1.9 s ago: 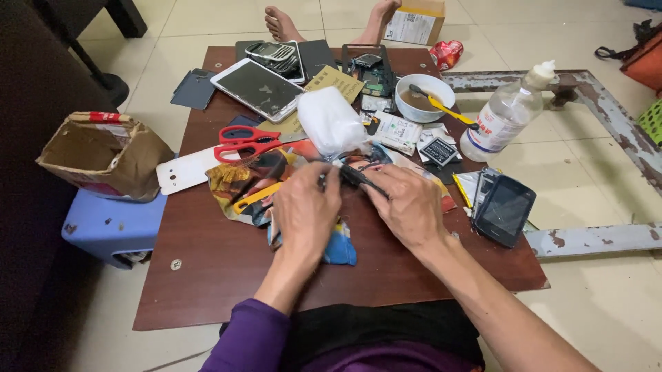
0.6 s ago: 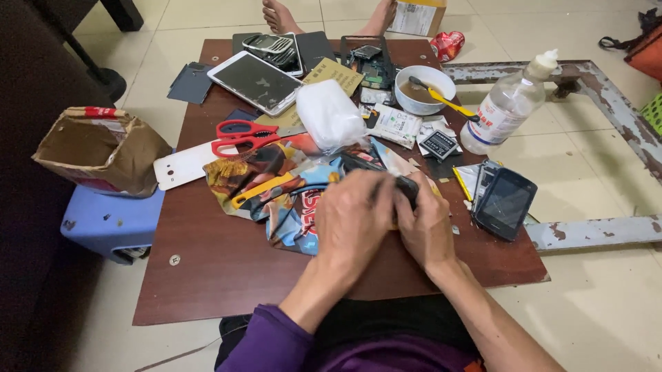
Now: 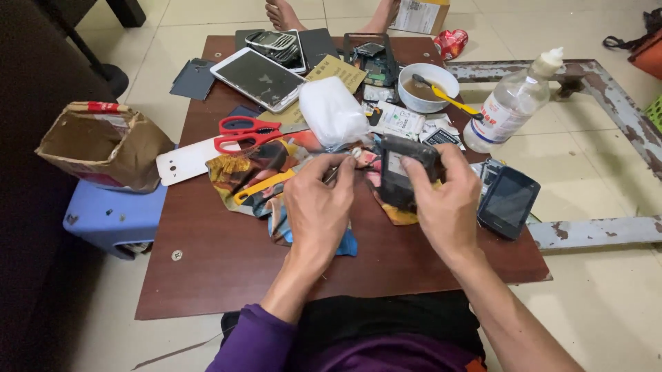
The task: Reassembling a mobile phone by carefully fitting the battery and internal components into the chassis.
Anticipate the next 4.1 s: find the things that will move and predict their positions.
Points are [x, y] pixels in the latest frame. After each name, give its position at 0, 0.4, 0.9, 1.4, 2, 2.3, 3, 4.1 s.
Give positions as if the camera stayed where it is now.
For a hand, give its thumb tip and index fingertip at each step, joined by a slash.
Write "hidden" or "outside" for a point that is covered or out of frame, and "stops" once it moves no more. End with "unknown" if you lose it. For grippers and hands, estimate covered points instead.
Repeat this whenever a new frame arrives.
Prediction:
black-backed phone with white front: [407, 173] [398, 175] [397, 174] [384, 201] [396, 194] [390, 182] [395, 182] [402, 177]
metal tweezers with cotton wad: [337, 170] [346, 172] [363, 177] [347, 175] [371, 177] [352, 166] [359, 179] [318, 178]
left hand: [349, 163]/[354, 162] [361, 162]/[365, 161] [375, 167]/[375, 167] [358, 165]/[361, 166] [383, 171]/[384, 170] [368, 158]/[369, 156] [376, 168]/[376, 166] [332, 171]/[336, 170]
right hand: [410, 158]/[418, 158] [386, 177]/[392, 175] [389, 178]/[393, 179] [384, 183]/[384, 194] [385, 192]/[388, 193] [378, 183]/[388, 187] [378, 186]/[387, 187] [396, 170]/[407, 178]

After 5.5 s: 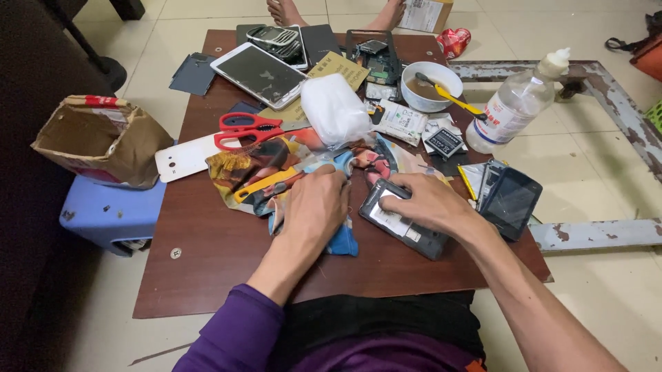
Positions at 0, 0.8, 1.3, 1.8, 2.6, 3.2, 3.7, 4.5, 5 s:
metal tweezers with cotton wad: hidden [350, 197] [355, 202] [354, 209] [359, 213] [362, 205] [358, 193] [348, 199] [337, 196]
left hand: [348, 186]/[339, 191] [359, 202]/[361, 206] [358, 205]/[361, 213] [356, 202]/[354, 206] [356, 218]/[355, 221] [365, 210]/[362, 211] [370, 190]/[367, 197] [361, 199]/[363, 196] [347, 195]/[349, 200]
right hand: [371, 197]/[393, 205] [384, 209]/[389, 204] [390, 217]/[390, 209] [387, 217]/[386, 211] [387, 221]/[388, 214] [388, 216]/[394, 213] [389, 203]/[393, 205] stops

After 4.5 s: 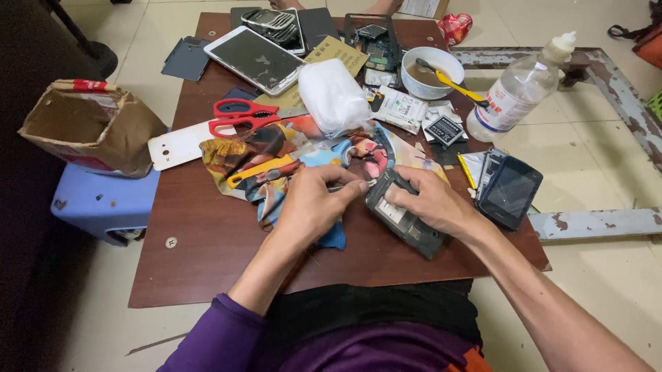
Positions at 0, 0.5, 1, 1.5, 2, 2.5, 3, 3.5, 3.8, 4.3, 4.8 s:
black-backed phone with white front: [405, 214] [408, 213] [413, 178] [417, 177] [416, 178] [407, 169] [393, 150] [389, 151] [387, 148] [400, 162] [397, 161]
metal tweezers with cotton wad: [346, 187] [335, 184] [342, 175] [375, 180] [388, 182] [383, 175] [413, 170] [408, 169] [410, 164] [380, 166] [357, 151]
left hand: [360, 187]/[362, 185] [345, 183]/[347, 188] [365, 170]/[367, 168] [392, 168]/[391, 171] [404, 169]/[404, 169] [402, 164]/[402, 163] [425, 172]/[425, 172] [416, 171]/[416, 169] [411, 173]/[415, 173] [397, 153]/[397, 150] [375, 143]/[377, 140]
right hand: [385, 197]/[393, 197] [387, 197]/[395, 193] [409, 174]/[428, 176] [408, 180]/[425, 180] [402, 178]/[417, 183] [397, 177]/[404, 189] [399, 178]/[403, 175] [397, 179]/[402, 188] [393, 176]/[401, 187] [390, 170]/[394, 168] [386, 165]/[392, 163]

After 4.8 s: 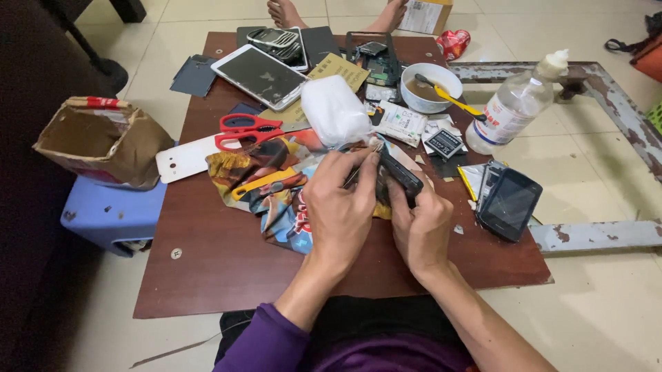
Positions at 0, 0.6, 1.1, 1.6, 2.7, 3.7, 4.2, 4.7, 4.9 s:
black-backed phone with white front: [397, 175] [393, 188] [387, 192] [388, 191] [386, 198] [403, 189] [400, 189] [369, 209] [360, 212]
metal tweezers with cotton wad: [358, 166] [364, 165] [312, 187] [337, 191] [354, 172] [387, 176] [376, 182] [333, 182] [322, 185]
colorful printed cloth: [294, 190] [294, 190] [294, 190] [308, 182] [312, 176] stops
left hand: [375, 158]/[377, 155] [382, 154]/[384, 151] [326, 182]/[324, 183] [346, 195]/[341, 193] [372, 168]/[371, 167] [399, 173]/[398, 170] [390, 174]/[392, 172] [350, 176]/[351, 175] [335, 175]/[339, 174]
right hand: [387, 179]/[392, 177] [400, 176]/[389, 185] [400, 175]/[398, 184] [398, 177]/[400, 179] [389, 185]/[393, 185] [391, 192]/[394, 191] [386, 189]/[388, 186] [360, 202]/[374, 177] [361, 216]/[365, 188]

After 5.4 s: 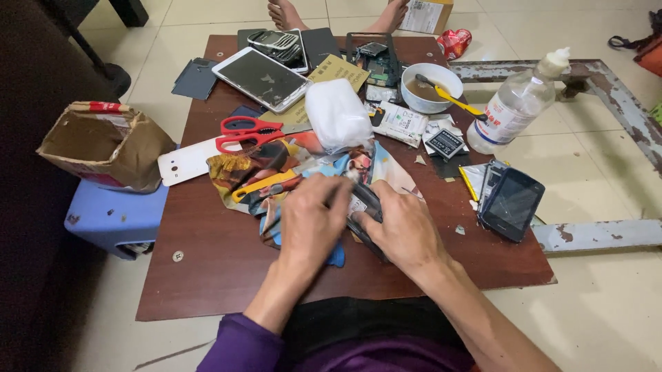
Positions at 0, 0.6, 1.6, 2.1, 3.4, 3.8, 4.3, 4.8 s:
black-backed phone with white front: [365, 213] [361, 210] [356, 202] [364, 207] [372, 196] [371, 199] [370, 199] [364, 196]
metal tweezers with cotton wad: [332, 196] [333, 198] [342, 204] [305, 198] [330, 194] [357, 204] [354, 205] [293, 192]
left hand: [348, 186]/[349, 188] [348, 186]/[347, 189] [355, 197]/[354, 199] [319, 184]/[320, 185] [343, 181]/[345, 180] [368, 198]/[368, 198] [366, 201]/[365, 198] [306, 179]/[306, 181]
right hand: [364, 215]/[372, 203] [361, 217]/[370, 207] [360, 218]/[361, 202] [370, 216]/[365, 197] [376, 202]/[371, 199] [372, 205]/[368, 201] stops

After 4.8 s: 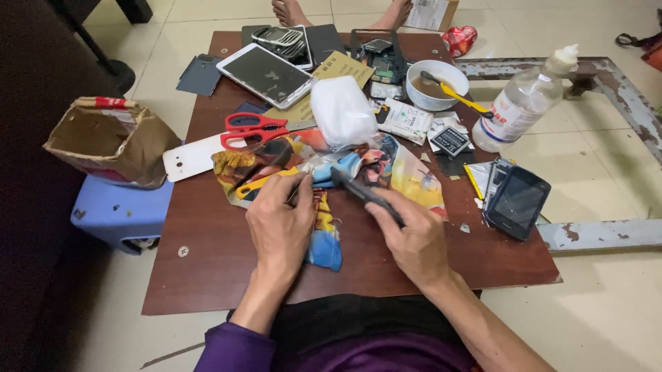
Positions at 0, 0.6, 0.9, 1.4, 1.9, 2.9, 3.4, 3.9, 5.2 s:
black-backed phone with white front: [366, 195] [352, 178] [370, 183] [380, 184] [373, 177] [389, 167] [394, 209] [389, 214] [371, 217]
metal tweezers with cotton wad: [296, 191] [314, 197] [308, 195] [354, 187] [335, 167] [333, 169] [345, 214] [346, 215] [321, 220]
left hand: [308, 178]/[308, 180] [328, 189]/[330, 186] [328, 181]/[330, 179] [367, 180]/[369, 175] [354, 156]/[354, 155] [356, 166]/[354, 165] [359, 213]/[360, 212] [359, 213]/[357, 214] [337, 214]/[338, 214]
right hand: [371, 203]/[368, 196] [351, 185]/[361, 187] [361, 174]/[366, 181] [369, 187]/[373, 194] [359, 188]/[366, 182] [396, 181]/[390, 155] [366, 229]/[388, 183] [362, 234]/[382, 190] [365, 230]/[366, 204]

